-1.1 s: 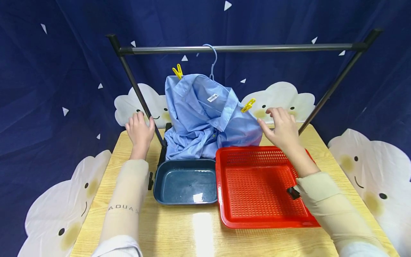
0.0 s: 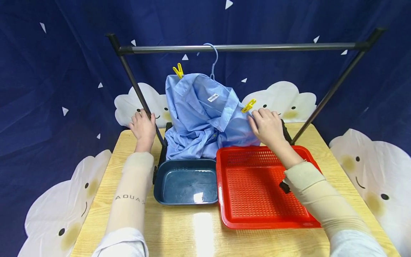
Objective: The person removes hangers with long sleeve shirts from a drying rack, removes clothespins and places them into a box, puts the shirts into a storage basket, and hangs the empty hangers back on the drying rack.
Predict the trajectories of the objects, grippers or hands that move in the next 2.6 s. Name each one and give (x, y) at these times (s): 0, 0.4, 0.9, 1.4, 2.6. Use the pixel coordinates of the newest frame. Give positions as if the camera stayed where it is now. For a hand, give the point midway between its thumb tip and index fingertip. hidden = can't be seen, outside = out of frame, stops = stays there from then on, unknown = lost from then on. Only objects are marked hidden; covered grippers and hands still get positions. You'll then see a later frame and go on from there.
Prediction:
light blue wire hanger: (213, 72) (213, 72) (213, 72) (211, 73) (228, 64)
yellow clothespin: (179, 71) (179, 71) (179, 72) (179, 73) (188, 60)
yellow clothespin: (249, 106) (249, 106) (249, 106) (250, 104) (266, 102)
right hand: (253, 117) (254, 117) (254, 116) (255, 115) (268, 112)

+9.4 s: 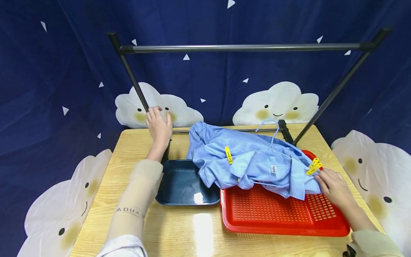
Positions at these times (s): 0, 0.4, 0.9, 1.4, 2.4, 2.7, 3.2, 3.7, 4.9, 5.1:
yellow clothespin: (229, 155) (229, 155) (229, 155) (229, 157) (228, 155) (226, 150) (214, 145) (199, 144) (181, 172) hidden
left hand: (167, 110) (212, 127) (229, 146) (229, 149) (229, 148) (225, 144) (215, 141) (202, 146) (186, 168) (186, 171)

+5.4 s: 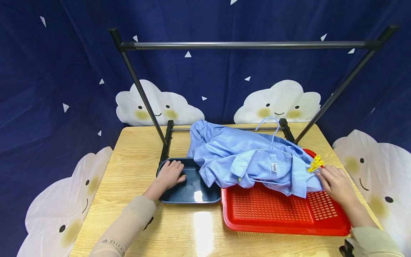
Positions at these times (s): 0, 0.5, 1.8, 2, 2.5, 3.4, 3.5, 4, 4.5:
light blue long sleeve shirt: (254, 158) (253, 158) (253, 158) (253, 158) (253, 158) (242, 151) (244, 152) (250, 156) (251, 157)
left hand: (186, 172) (185, 173) (187, 168) (190, 163) (217, 152) (281, 151) (285, 152) (305, 154) (317, 157)

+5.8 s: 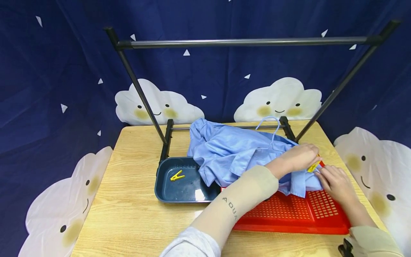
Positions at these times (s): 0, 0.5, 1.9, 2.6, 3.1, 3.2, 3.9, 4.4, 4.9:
light blue long sleeve shirt: (252, 156) (252, 157) (248, 152) (256, 170) (253, 157) stops
yellow clothespin: (315, 166) (314, 164) (305, 150) (266, 153) (235, 152) (228, 153) (196, 158) (185, 167) hidden
left hand: (319, 159) (318, 155) (308, 151) (271, 154) (239, 153) (231, 153) (197, 157) (187, 167) (187, 176)

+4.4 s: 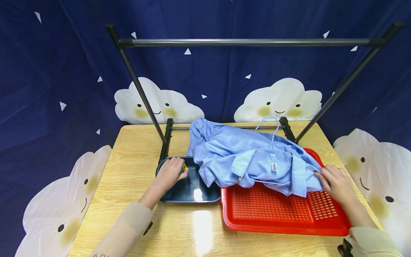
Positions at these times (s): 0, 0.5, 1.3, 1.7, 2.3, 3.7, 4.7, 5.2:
light blue long sleeve shirt: (253, 157) (253, 157) (253, 157) (253, 157) (252, 157) (255, 159) (260, 164) (261, 165)
yellow clothespin: (185, 167) hidden hidden hidden (184, 182) stops
left hand: (187, 167) (187, 176) (192, 179) (192, 179) (191, 171) (251, 147) (264, 153) (266, 153)

